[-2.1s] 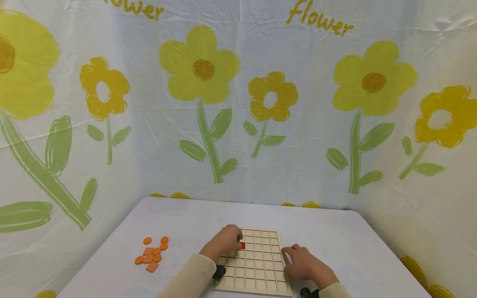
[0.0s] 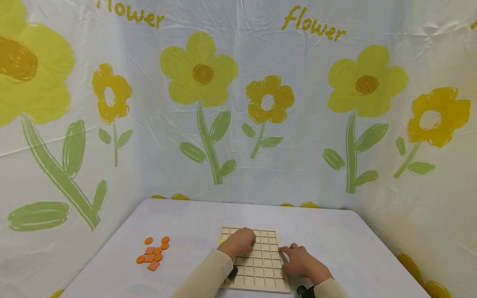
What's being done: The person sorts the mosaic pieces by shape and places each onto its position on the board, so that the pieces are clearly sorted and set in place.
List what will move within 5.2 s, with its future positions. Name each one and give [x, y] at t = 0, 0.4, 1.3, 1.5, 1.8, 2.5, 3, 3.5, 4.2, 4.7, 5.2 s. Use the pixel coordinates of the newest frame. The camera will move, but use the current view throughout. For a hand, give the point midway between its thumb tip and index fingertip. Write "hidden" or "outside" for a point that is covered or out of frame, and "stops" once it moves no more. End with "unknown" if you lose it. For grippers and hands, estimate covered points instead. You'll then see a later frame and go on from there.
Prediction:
orange square tile: [154, 266] [154, 266] [154, 266] [154, 266] [154, 266] hidden hidden hidden [157, 264] [170, 258] [189, 252]
left hand: [253, 249] [254, 247] [237, 243] [229, 242] [217, 243] [184, 252] [166, 260] [156, 266] [155, 267] [169, 262] [189, 256]

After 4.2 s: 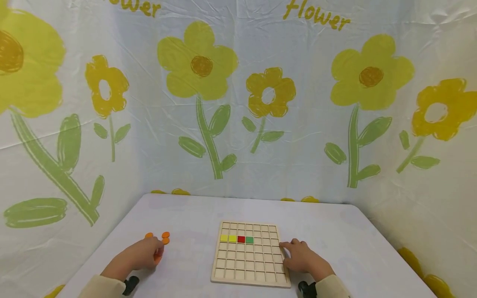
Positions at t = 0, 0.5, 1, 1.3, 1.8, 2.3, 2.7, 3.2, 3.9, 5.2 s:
orange square tile: [157, 259] [171, 253] [189, 247] [200, 244] [212, 241] [225, 239] [234, 239] [245, 239] [256, 239] [258, 240]
left hand: [156, 263] [170, 257] [190, 251] [201, 248] [215, 246] [227, 243] [236, 242] [247, 242] [256, 243] [258, 244]

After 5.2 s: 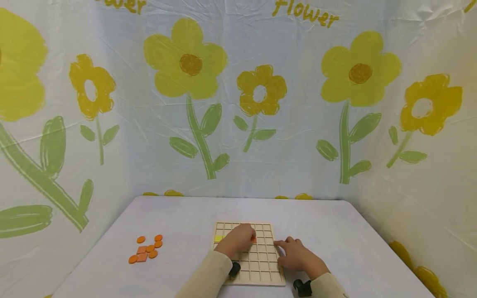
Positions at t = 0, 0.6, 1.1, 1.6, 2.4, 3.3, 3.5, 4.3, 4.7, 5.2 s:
orange square tile: [142, 257] [142, 257] [142, 257] [142, 257] hidden hidden hidden [142, 259] [143, 259] [149, 249]
left hand: [253, 243] [238, 237] [220, 238] [204, 240] [174, 245] [147, 253] [145, 256] [144, 263] [143, 262] [154, 255]

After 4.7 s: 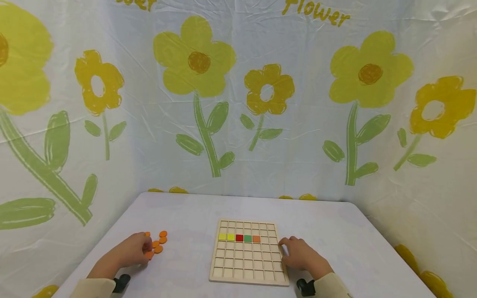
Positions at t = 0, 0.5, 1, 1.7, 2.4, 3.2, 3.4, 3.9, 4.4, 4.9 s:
orange square tile: [148, 255] [155, 246] [167, 241] [189, 238] [213, 236] [236, 236] [240, 237] [251, 238] [258, 239] [265, 239]
left hand: [148, 258] [159, 251] [169, 244] [191, 243] [216, 239] [239, 238] [243, 238] [253, 239] [261, 240] [265, 240]

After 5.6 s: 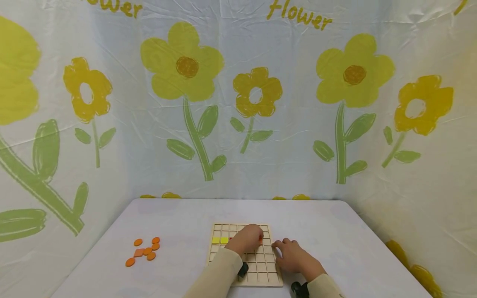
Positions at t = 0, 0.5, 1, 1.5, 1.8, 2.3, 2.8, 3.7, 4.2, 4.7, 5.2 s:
left hand: [261, 244] [259, 242] [239, 236] [219, 236] [209, 236] [192, 238] [173, 241] [146, 251] [142, 254] [141, 254] [143, 251]

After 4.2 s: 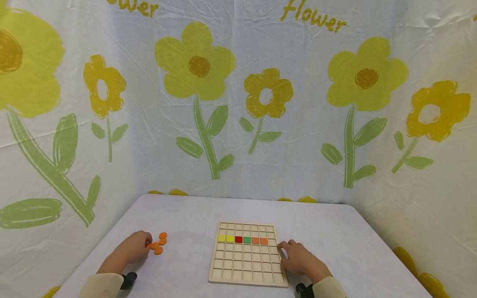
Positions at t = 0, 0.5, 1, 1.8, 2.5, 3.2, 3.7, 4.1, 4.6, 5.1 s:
orange square tile: [148, 246] [148, 246] [151, 242] [169, 240] [186, 238] [207, 237] [222, 237] [234, 238] [246, 239] [256, 240]
left hand: [149, 249] [149, 248] [151, 245] [170, 244] [187, 242] [209, 241] [224, 240] [235, 240] [247, 241] [258, 242]

